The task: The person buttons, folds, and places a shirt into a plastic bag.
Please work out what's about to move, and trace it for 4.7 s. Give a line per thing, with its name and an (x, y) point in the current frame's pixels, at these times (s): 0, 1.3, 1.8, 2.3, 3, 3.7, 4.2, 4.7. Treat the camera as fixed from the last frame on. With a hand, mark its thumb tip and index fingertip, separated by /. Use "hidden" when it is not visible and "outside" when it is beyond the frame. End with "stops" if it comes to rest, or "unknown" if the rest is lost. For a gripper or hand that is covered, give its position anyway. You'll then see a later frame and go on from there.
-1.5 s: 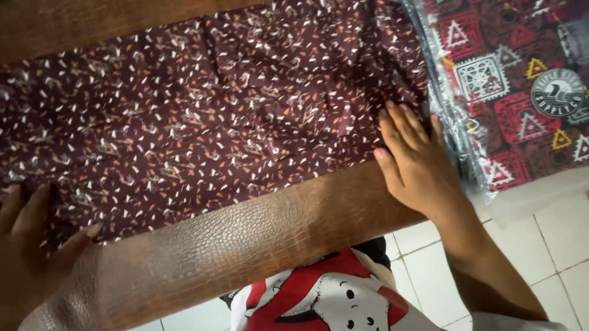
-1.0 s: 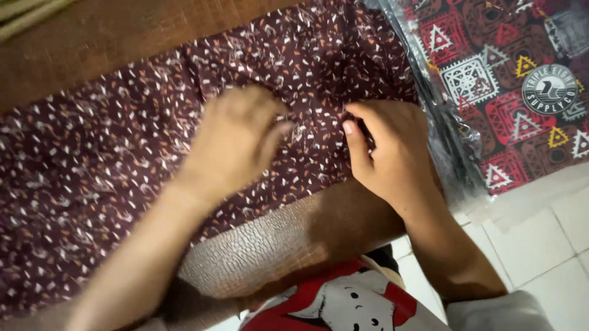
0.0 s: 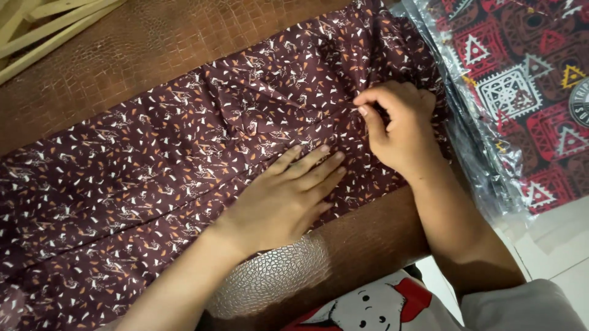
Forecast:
maroon patterned shirt: (221, 161) (185, 177) (138, 255) (111, 253) (168, 222) (175, 212) (155, 229) (168, 218)
left hand: (332, 210)/(342, 169) (241, 259)/(230, 207) outside outside outside (29, 291)/outside (27, 296)/outside outside
right hand: (362, 109)/(357, 103) (324, 162)/(333, 118) outside outside outside outside outside outside

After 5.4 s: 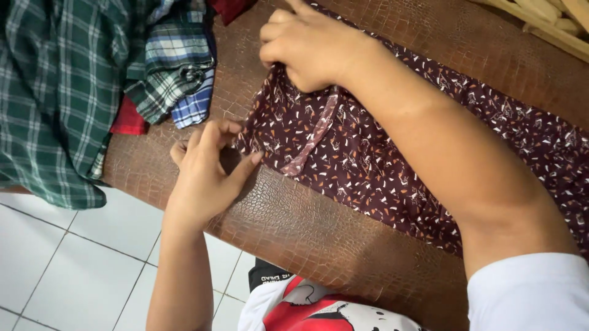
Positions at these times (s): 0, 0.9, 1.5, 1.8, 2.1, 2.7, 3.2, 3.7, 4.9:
maroon patterned shirt: (387, 161) (414, 136) (429, 142) (408, 158) (463, 175) (502, 195) (523, 196) (468, 183) (473, 199)
left hand: (257, 159)/(238, 130) (240, 158)/(242, 151) (239, 153)/(231, 150) (238, 164)/(227, 155) (239, 162)/(236, 156) (462, 195)/(473, 177) (533, 92)/(545, 72) (394, 185)/(404, 162) (414, 221)/(415, 204)
right hand: (299, 61)/(274, 66) (297, 171)/(292, 162) (300, 85)/(247, 78) (327, 58)/(300, 69) (446, 97)/(423, 89) outside outside (558, 152)/(577, 114) (533, 82)/(522, 86)

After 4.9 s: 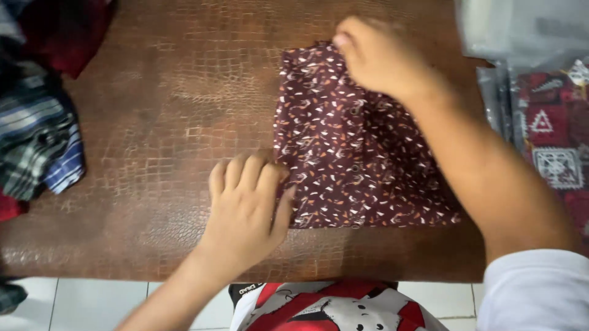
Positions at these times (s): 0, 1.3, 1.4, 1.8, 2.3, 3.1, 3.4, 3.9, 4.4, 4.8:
maroon patterned shirt: (359, 147) (382, 142) (382, 144) (371, 160) (366, 161) (371, 161) (369, 160) (363, 158) (300, 106) (308, 95)
left hand: (290, 189)/(285, 174) (335, 75)/(330, 43) (334, 83)/(331, 47) (339, 92)/(332, 63) (403, 66)/(384, 75) (408, 67)/(402, 65) (389, 56)/(377, 50) (349, 57)/(329, 49) (226, 49)/(211, 61) (207, 94)/(191, 104)
right hand: (343, 35)/(344, 40) (442, 74)/(435, 77) (439, 67)/(447, 83) (435, 85)/(441, 74) (447, 79)/(447, 77) (438, 77)/(445, 61) (436, 77)/(437, 78) (427, 72)/(430, 73) (437, 84)/(432, 71) (335, 150)/(338, 102)

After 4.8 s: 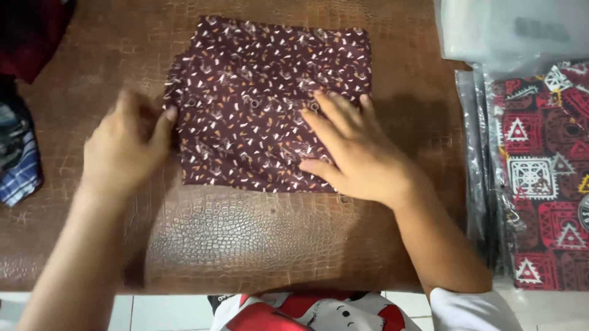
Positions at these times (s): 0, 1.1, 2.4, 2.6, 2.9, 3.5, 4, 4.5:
maroon patterned shirt: (271, 106) (278, 108) (282, 99) (294, 97) stops
left hand: (167, 107)/(151, 119) (267, 178)/(240, 109) (271, 42)/(247, 10) (269, 39)/(251, 10) (262, 35)/(259, 18) (297, 56)/(278, 32) (294, 57)/(281, 30) (297, 60)/(283, 30)
right hand: (305, 160)/(305, 110) (331, 174)/(329, 98) (297, 76)/(308, 50) (244, 153)/(249, 97) (316, 162)/(320, 118) (326, 108)/(347, 103) (346, 65)/(352, 43) (509, 55)/(522, 31)

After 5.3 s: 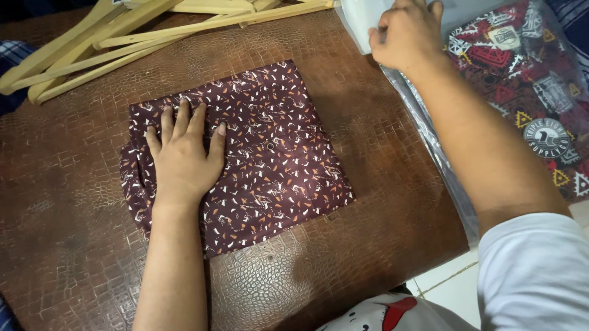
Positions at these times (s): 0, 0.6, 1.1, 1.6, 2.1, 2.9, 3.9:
clear plastic zip bag: hidden hidden (382, 20) (404, 15) (445, 0) (445, 0) (205, 136)
left hand: (222, 129)/(200, 108) (221, 129)/(199, 107) (221, 130)/(199, 108) (253, 138)/(245, 123) (355, 92)/(359, 56) (363, 52)/(355, 53) (91, 100)/(106, 76)
right hand: (376, 33)/(386, 30) (388, 40)/(391, 43) (404, 26)/(397, 25) (386, 46)/(386, 43) (392, 44)/(395, 38) (392, 52)/(404, 34) (364, 76)/(367, 66)

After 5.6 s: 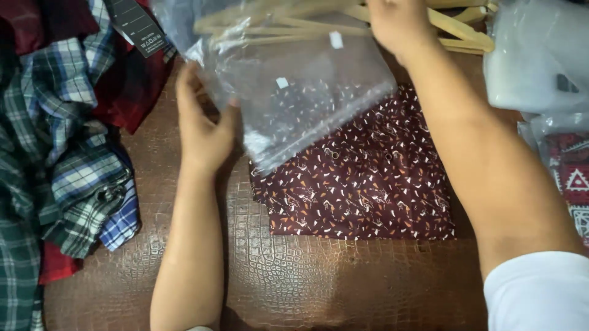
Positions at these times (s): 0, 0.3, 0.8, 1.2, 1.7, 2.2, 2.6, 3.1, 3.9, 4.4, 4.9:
maroon patterned shirt: (354, 165) (348, 158) (392, 182) (422, 200) (424, 198) (442, 184) (569, 86) (465, 185) (417, 218) (431, 219) (436, 215)
clear plastic zip bag: (271, 64) (257, 57) (261, 59) (253, 64) (268, 59) stops
left hand: (234, 104)/(195, 65) (241, 117)/(213, 70) (254, 130)/(252, 91) (316, 164)/(315, 127) (359, 215)/(372, 198) (373, 207)/(384, 183) (370, 191)/(381, 165) (342, 188)/(362, 162) (325, 233)/(353, 223) (400, 237)/(413, 198) (402, 247)/(421, 194)
right hand: outside/(366, 2) (354, 111)/(350, 98) (399, 177)/(401, 144) (432, 200)/(442, 174) (457, 153)/(487, 127) (483, 136)/(509, 144) outside (455, 237)/(437, 224) (489, 187)/(515, 163) (527, 208)/(516, 200) (533, 176)/(548, 173)

